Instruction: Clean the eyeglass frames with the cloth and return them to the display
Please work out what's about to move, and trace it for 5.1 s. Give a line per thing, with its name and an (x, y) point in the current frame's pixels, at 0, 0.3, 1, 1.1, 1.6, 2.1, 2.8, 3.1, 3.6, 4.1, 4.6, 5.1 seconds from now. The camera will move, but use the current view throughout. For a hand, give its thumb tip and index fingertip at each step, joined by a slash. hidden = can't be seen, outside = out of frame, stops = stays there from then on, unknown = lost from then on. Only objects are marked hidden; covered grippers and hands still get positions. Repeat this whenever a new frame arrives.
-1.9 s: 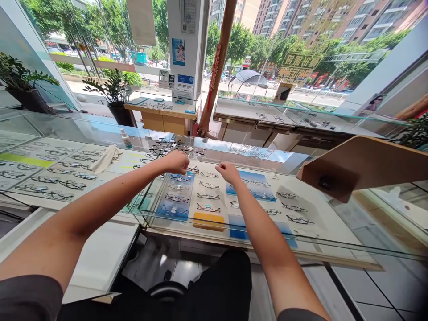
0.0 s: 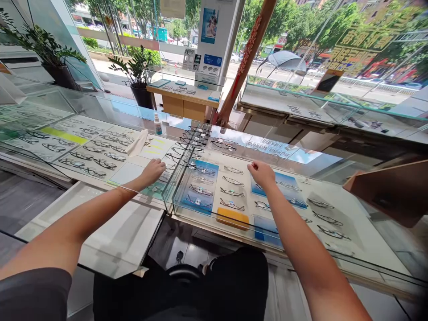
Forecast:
thin-rimmed eyeglasses: (161, 177) (167, 165) (169, 165) (169, 164) (170, 165) (166, 163) (172, 160) stops
dark thin-framed eyeglasses: (224, 144) (224, 144) (224, 144) (224, 144) (224, 144) (224, 144) (224, 144) (224, 144) (224, 144) (226, 144) (226, 153) (218, 187)
left hand: (162, 170)/(163, 175) (167, 166)/(168, 170) (170, 169)/(169, 168) (170, 166)/(168, 165) (174, 170)/(172, 169) (165, 165)/(164, 165) (156, 241)/(141, 252) (210, 211)/(194, 213) (220, 143)/(220, 144) (221, 144)/(221, 144) (220, 151)/(220, 151) (211, 181)/(208, 187)

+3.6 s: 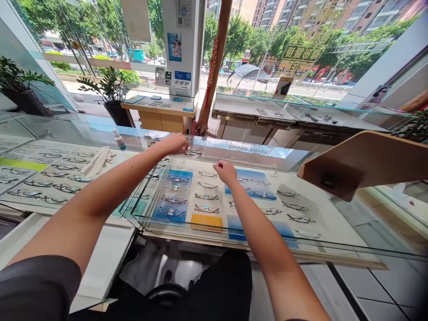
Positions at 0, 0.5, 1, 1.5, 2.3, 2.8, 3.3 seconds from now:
dark thin-framed eyeglasses: (193, 152) (195, 151) (194, 160) (175, 194) (111, 224) (128, 192) (144, 171)
left hand: (184, 151)/(185, 152) (189, 152)/(189, 151) (188, 159)/(188, 159) (166, 189)/(164, 195) (92, 231)/(96, 237) (123, 189)/(127, 191) (140, 171)/(143, 172)

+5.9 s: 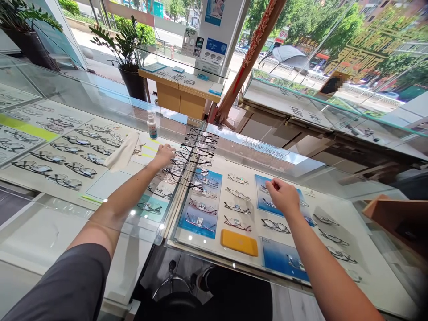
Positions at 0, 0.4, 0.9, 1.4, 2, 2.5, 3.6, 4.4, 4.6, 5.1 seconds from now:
dark thin-framed eyeglasses: (176, 162) (176, 162) (176, 162) (176, 161) (169, 169) stops

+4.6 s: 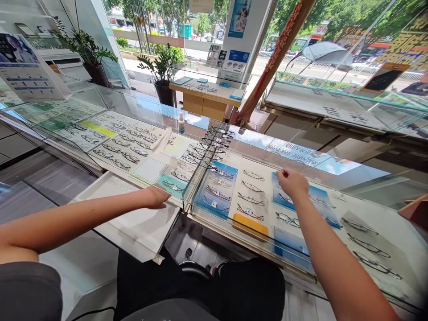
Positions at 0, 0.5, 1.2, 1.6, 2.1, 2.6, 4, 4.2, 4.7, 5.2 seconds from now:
black oval-rimmed eyeglasses: (205, 166) (205, 166) (205, 166) (152, 221) (151, 196) hidden (149, 170) stops
left hand: (163, 207)/(165, 201) (202, 161)/(201, 158) (197, 165)/(196, 166) (148, 214)/(147, 218) (148, 192)/(144, 198) unknown

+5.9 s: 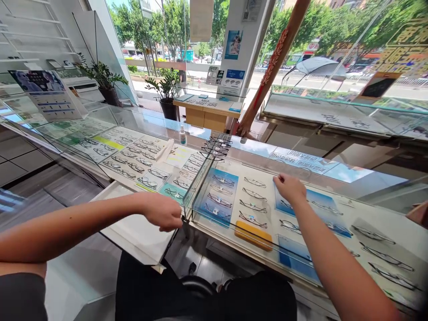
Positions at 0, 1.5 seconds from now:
black-framed eyeglasses: (213, 155) (166, 217)
left hand: (175, 223)/(160, 230) (162, 216)/(162, 214)

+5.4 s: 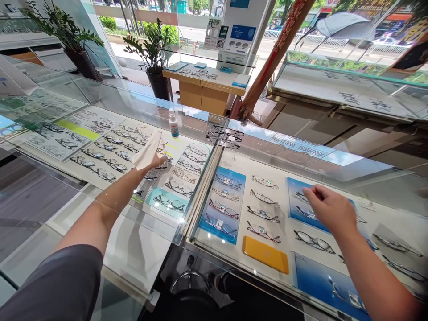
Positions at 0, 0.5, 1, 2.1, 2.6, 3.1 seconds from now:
right hand: (305, 190)/(314, 200) (305, 190)/(312, 200) (304, 190)/(310, 200) (299, 187)/(299, 194) (301, 186)/(301, 195) (302, 186)/(305, 196)

